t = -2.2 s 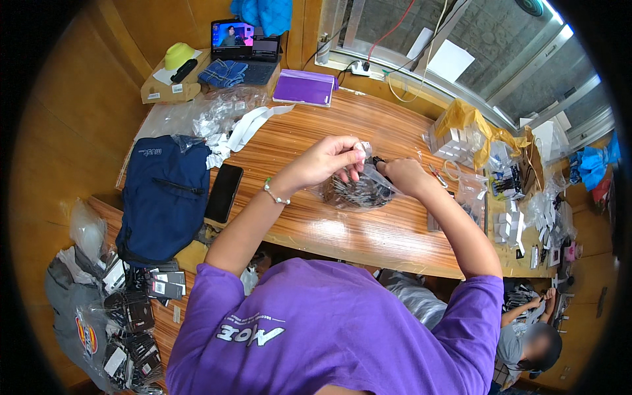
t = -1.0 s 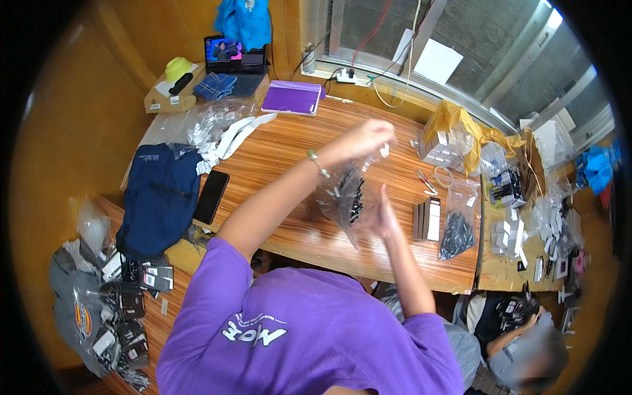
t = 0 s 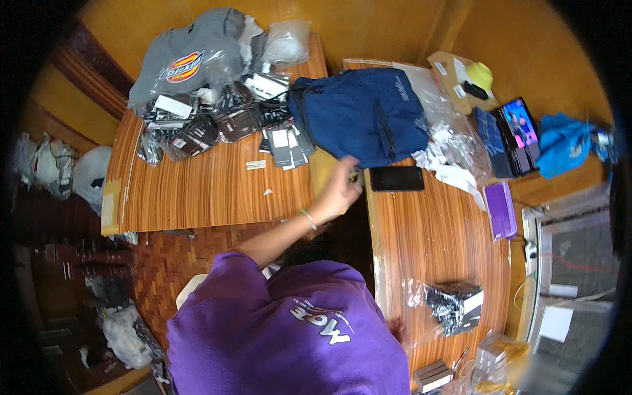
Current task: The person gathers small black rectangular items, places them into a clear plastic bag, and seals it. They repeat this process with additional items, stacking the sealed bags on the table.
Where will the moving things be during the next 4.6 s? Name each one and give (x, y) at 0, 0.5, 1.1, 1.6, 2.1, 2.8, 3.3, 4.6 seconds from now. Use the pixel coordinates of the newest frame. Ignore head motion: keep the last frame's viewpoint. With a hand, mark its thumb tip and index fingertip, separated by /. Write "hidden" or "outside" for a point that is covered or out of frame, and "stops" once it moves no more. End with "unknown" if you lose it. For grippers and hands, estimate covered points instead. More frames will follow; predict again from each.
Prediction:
bundle of black tags with strings: (286, 142) (286, 142) (288, 142) (284, 137) (301, 143) (438, 226) (443, 280) (430, 278)
left hand: (357, 186)/(355, 162) (270, 119)/(269, 116) (274, 115)/(277, 111) (269, 105)/(270, 104) (299, 112)/(298, 109) (452, 212)/(450, 211) (461, 288)/(459, 279) (433, 288)/(431, 280)
right hand: (404, 324)/(398, 315) (386, 287)/(386, 280) (370, 284)/(374, 276) (380, 300)/(386, 292) (384, 302)/(390, 290) (406, 262)/(397, 252) (420, 299)/(401, 282) (406, 292)/(367, 287)

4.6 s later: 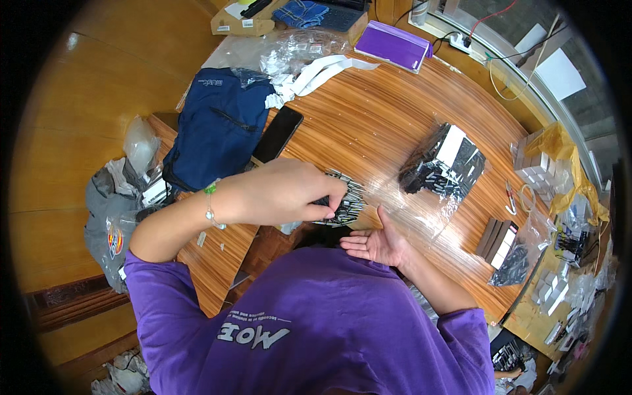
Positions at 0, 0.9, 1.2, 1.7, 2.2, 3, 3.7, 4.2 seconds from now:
clear plastic bag of black tags: (442, 168) (442, 168) (442, 168) (442, 168) (442, 168) (442, 168) (451, 168) (465, 168)
bundle of black tags with strings: (338, 199) (355, 195) (362, 164) (359, 142) (393, 185) (410, 298) (390, 264) (417, 234)
left hand: (330, 216)/(325, 209) (369, 277)/(370, 271) (332, 276)/(359, 259) (287, 108)/(297, 89) (389, 181)/(393, 133) (385, 207)/(392, 204) (433, 187)/(463, 193) (458, 175)/(502, 178)
right hand: (381, 205)/(350, 233) (383, 185)/(352, 180) (401, 156)/(366, 144) (400, 147)/(371, 135) (412, 198)/(398, 177) (417, 323)/(418, 284) (413, 289)/(393, 249) (440, 258)/(415, 211)

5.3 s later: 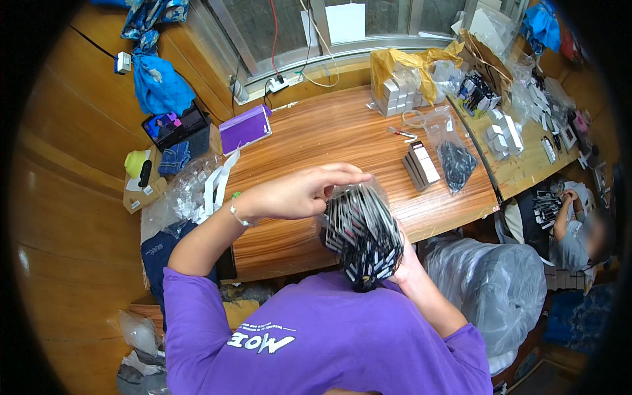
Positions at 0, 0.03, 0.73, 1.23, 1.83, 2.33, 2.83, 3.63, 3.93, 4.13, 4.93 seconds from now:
clear plastic bag of black tags: (346, 209) (347, 214) (348, 196) (343, 190) (318, 175) (317, 189) (316, 186) (318, 183) (318, 183) (317, 182) (318, 193)
bundle of black tags with strings: (361, 235) (363, 232) (364, 197) (360, 182) (319, 170) (309, 194) (308, 196) (314, 195) (312, 196) (313, 197) (304, 202)
left hand: (321, 203)/(376, 179) (324, 206)/(378, 181) (322, 173)/(360, 140) (308, 159)/(339, 130) (274, 137)/(302, 113) (290, 146)/(324, 134) (286, 146)/(316, 136) (283, 153)/(303, 154) stops
right hand: (393, 208)/(356, 210) (394, 207)/(360, 206) (401, 167)/(369, 170) (387, 163)/(379, 166) (365, 176)/(367, 170) (336, 212)/(336, 204) (323, 209)/(305, 198) (321, 222)/(306, 220) (323, 214)/(307, 211) (329, 224)/(310, 221) (330, 194)/(318, 192)

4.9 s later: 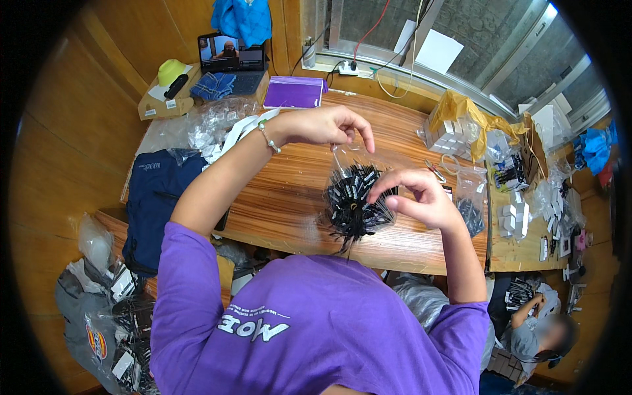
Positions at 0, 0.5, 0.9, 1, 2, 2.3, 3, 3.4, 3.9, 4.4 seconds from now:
clear plastic bag of black tags: (359, 196) (358, 194) (358, 198) (358, 199) (362, 198) (361, 198) (368, 204) stops
bundle of black tags with strings: (357, 201) (354, 205) (353, 203) (353, 205) (365, 192) (365, 192) (372, 208) (372, 210) stops
left hand: (345, 145)/(366, 152) (344, 146)/(366, 154) (346, 151)/(368, 156) (345, 151)/(369, 158) (332, 161)/(339, 170) (324, 190)/(321, 179) (334, 220)/(329, 213) (340, 223)/(334, 215) (339, 229)/(334, 220) (336, 220)/(331, 211)
right hand: (385, 206)/(373, 198) (368, 220)/(355, 219) (361, 207)/(354, 195) (362, 205)/(355, 194) (402, 179)/(384, 150) (402, 167)/(398, 139) (430, 229)/(428, 223) (397, 224)/(399, 213) (400, 216)/(399, 203) (405, 233)/(406, 223)

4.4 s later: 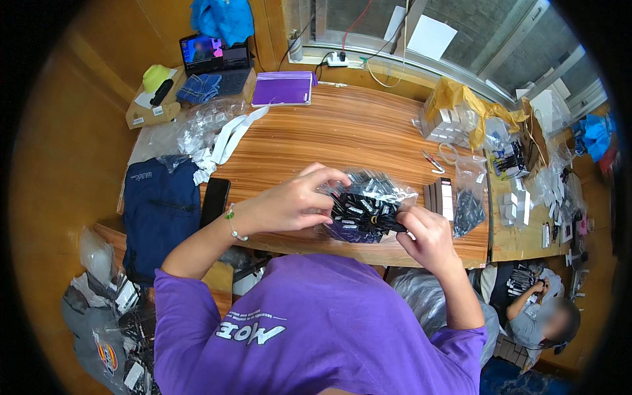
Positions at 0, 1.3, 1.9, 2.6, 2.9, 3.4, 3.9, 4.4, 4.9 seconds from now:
clear plastic bag of black tags: (367, 207) (356, 220) (205, 288) (164, 348) (167, 349) (161, 340) (166, 345) (172, 344) (173, 346)
bundle of black tags with strings: (365, 214) (361, 217) (192, 313) (148, 364) (150, 366) (145, 347) (147, 351) (153, 350) (153, 349)
left hand: (329, 225)/(324, 216) (368, 237)/(354, 193) (182, 324)/(179, 304) (132, 380)/(131, 370) (145, 385)/(141, 387) (174, 328)/(164, 355) (183, 342)/(171, 366) (189, 338)/(180, 367) (192, 341)/(181, 367)
right hand: (403, 233)/(403, 224) (394, 195)/(370, 174) (175, 280)/(188, 287) (117, 352)/(128, 353) (122, 356)/(129, 353) (132, 348)/(121, 342) (209, 298)/(200, 294) (242, 279)/(234, 273) (251, 282)/(243, 276)

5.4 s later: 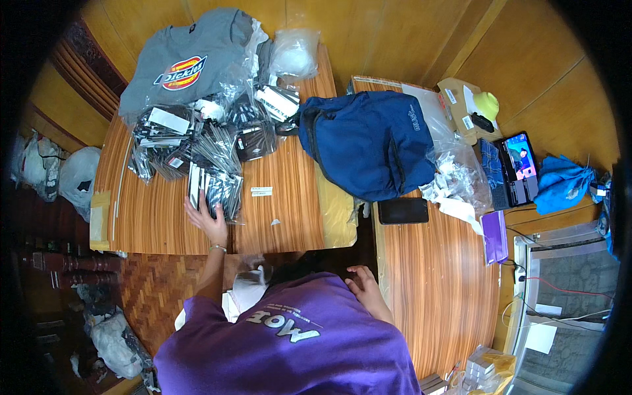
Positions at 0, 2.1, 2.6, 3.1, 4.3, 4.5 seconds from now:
clear plastic bag of black tags: (215, 176) hidden (337, 303) stops
large clear bag with stacks of cards: (458, 174) (458, 174) (458, 174) (479, 175) (456, 299) (444, 305)
right hand: (348, 281)/(351, 271) (386, 318)/(387, 314) (393, 332)/(395, 329) (381, 341)/(383, 339) (496, 298)/(493, 292) (486, 304)/(487, 292)

